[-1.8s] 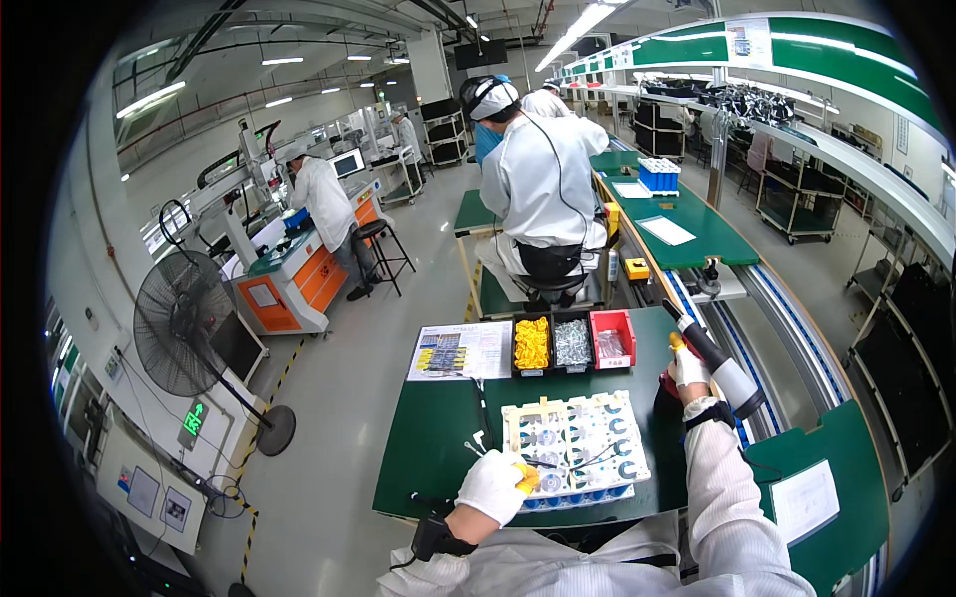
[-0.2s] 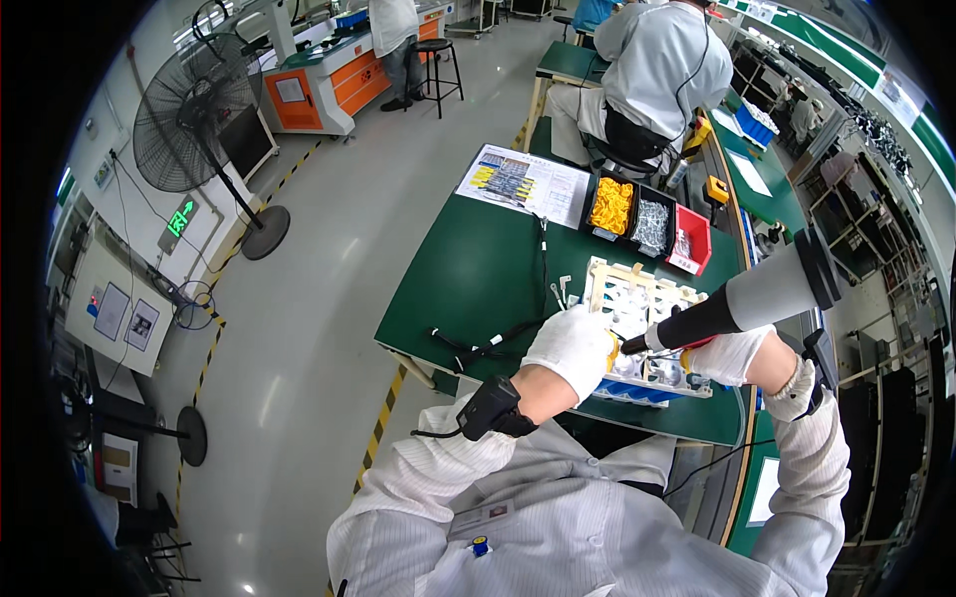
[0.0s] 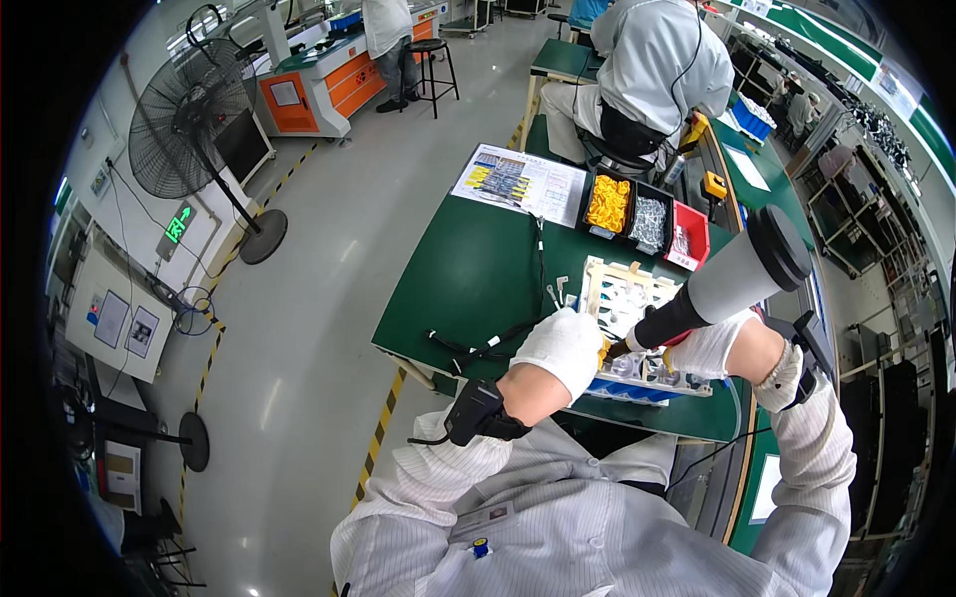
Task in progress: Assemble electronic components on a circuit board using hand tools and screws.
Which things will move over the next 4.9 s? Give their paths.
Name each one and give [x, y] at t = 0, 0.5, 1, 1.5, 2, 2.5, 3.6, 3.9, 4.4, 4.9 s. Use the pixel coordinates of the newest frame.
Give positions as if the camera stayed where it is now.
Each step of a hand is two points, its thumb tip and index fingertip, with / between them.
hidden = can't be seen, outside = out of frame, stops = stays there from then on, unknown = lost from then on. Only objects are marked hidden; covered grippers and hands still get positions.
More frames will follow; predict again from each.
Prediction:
red and grey cordless rivet gun: [696, 309] [716, 293] [774, 275] [764, 308] [777, 295] stops
black wire harness with ring terminals: [545, 321] [547, 318] [548, 320] [552, 321] [552, 323] [571, 330] [575, 333] stops
left hand: [586, 349]/[587, 346] [587, 349]/[582, 346] [586, 350]/[579, 345] [583, 357]/[587, 347] [553, 335]/[552, 325] [586, 323]/[576, 319] [586, 324]/[582, 318] [584, 320]/[578, 314] [584, 318]/[579, 311] [595, 330]/[591, 319]
right hand: [672, 346]/[651, 332] [690, 330]/[689, 319] [746, 261]/[745, 257] [745, 284]/[742, 279] [683, 315]/[682, 304] [607, 344]/[602, 331] [609, 350]/[611, 339] stops

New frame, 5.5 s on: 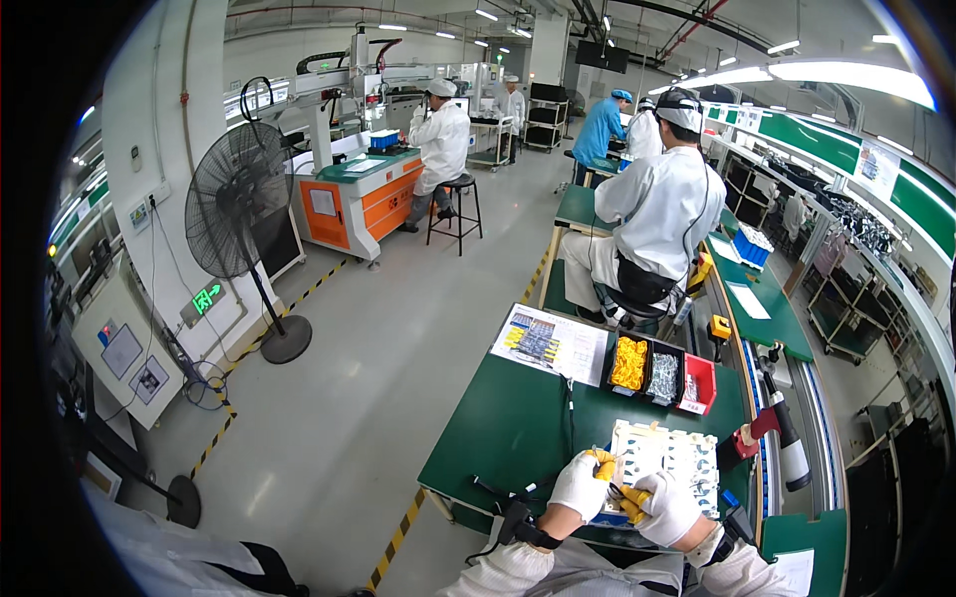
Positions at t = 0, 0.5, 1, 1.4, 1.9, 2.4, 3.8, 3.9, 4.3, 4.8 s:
black wire harness with ring terminals: [609, 481] [613, 469] [621, 461] [591, 465] [591, 473] [591, 474] [612, 481] stops
left hand: [609, 466]/[605, 460] [614, 470]/[612, 464] [620, 468]/[617, 458] [597, 470]/[593, 453] [596, 472]/[596, 452] [589, 470]/[590, 454] [608, 476]/[612, 468] [607, 477]/[612, 470] stops
right hand: [632, 509]/[632, 501] [636, 461]/[636, 456] [648, 452]/[646, 453] [633, 454]/[623, 451] [630, 462]/[619, 456] [630, 451]/[626, 459] [646, 482]/[638, 473] stops

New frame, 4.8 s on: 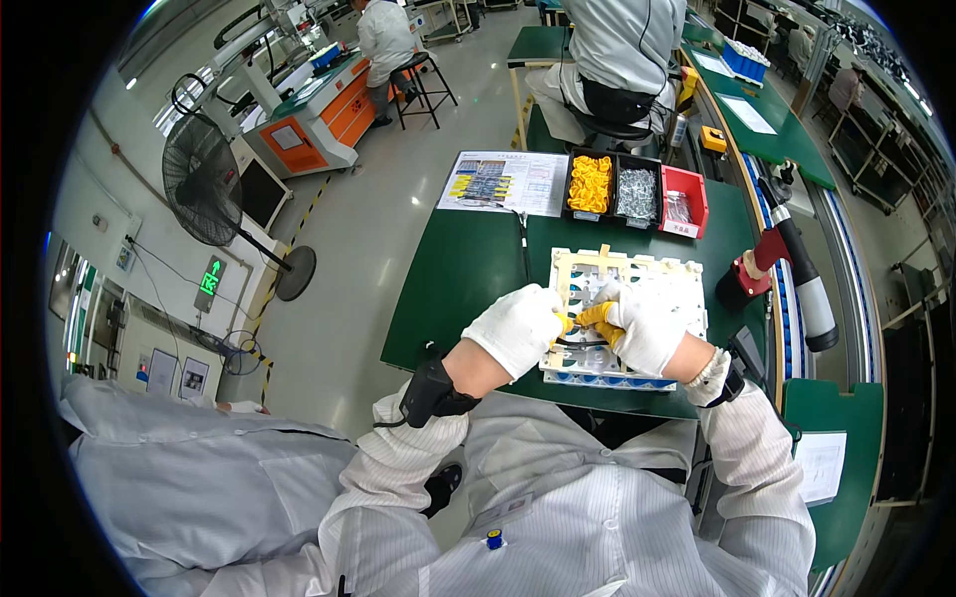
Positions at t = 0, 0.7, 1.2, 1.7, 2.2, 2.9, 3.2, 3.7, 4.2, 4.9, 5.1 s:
black wire harness with ring terminals: [566, 336] [567, 337] [568, 336] [567, 339] [567, 344] [570, 336] [566, 334] [569, 328] [552, 315] stops
left hand: [553, 333]/[554, 325] [548, 329]/[550, 321] [553, 328]/[557, 319] [553, 327]/[556, 321] [554, 333]/[552, 325] [555, 325]/[559, 321] [560, 327]/[556, 319] [567, 319]/[554, 310] [580, 310]/[579, 301] [601, 307]/[602, 295] [600, 305]/[602, 299]
right hand: [606, 327]/[596, 319] [598, 338]/[596, 332] [597, 336]/[591, 324] [597, 336]/[598, 331] [597, 342]/[598, 336] [595, 335]/[594, 328] [595, 331]/[591, 324] [593, 327]/[590, 317] [642, 209]/[649, 205] [660, 206]/[663, 204] [664, 208]/[667, 205]

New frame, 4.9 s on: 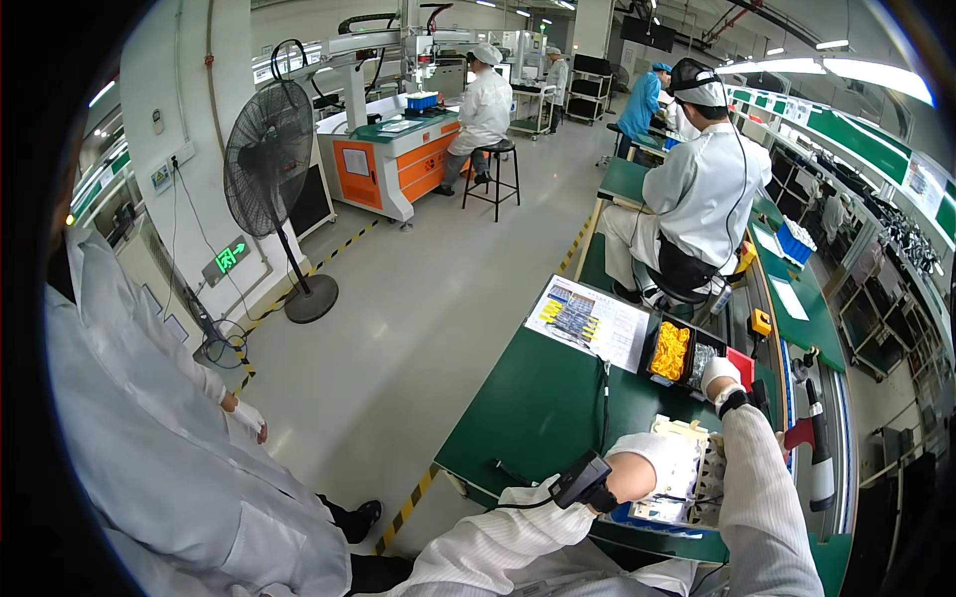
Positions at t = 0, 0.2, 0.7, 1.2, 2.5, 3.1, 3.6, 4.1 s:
black wire harness with ring terminals: [627, 470] [629, 469] [630, 463] [634, 465] [634, 489] [637, 482] [631, 480] [633, 457]
small silver rivet: hidden hidden hidden [746, 382] [673, 470] [657, 473] hidden hidden
left hand: [684, 470]/[677, 457] [682, 468]/[676, 460] [680, 466]/[676, 459] [682, 468]/[678, 461] [644, 482]/[639, 476] [638, 476]/[635, 464] [632, 486]/[634, 474] [635, 482]/[637, 474]
right hand: [707, 377]/[709, 374] [710, 378]/[712, 376] [725, 368]/[726, 368] [753, 387]/[745, 382] [676, 490]/[675, 483] [668, 489]/[666, 481] [657, 492]/[658, 487] [701, 480]/[698, 463]

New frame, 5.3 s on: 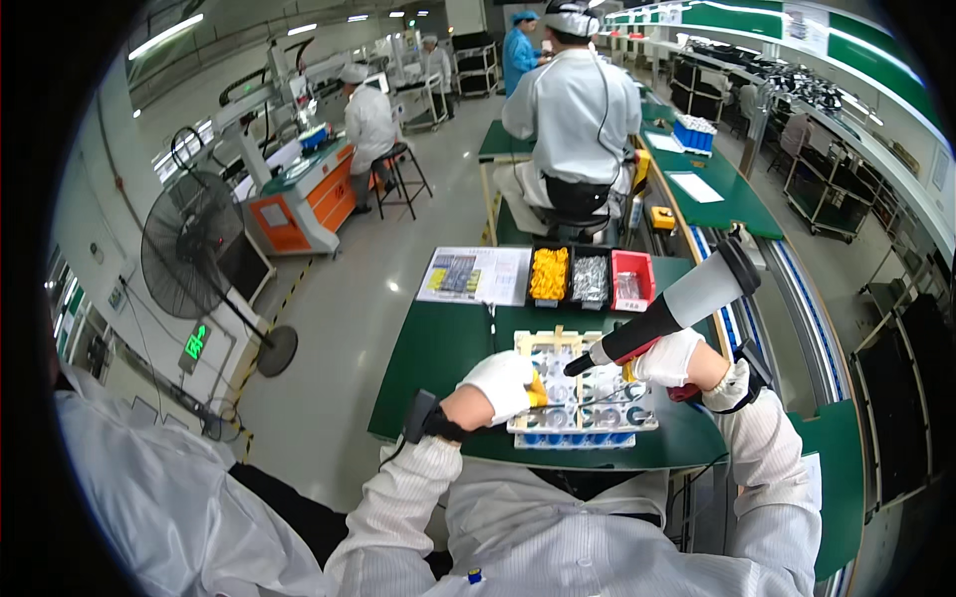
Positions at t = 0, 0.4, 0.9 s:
red and grey cordless rivet gun: [660, 319] [623, 339] [606, 351]
right hand: [634, 358]/[631, 353] [614, 380]/[611, 369] [614, 380]/[608, 372]

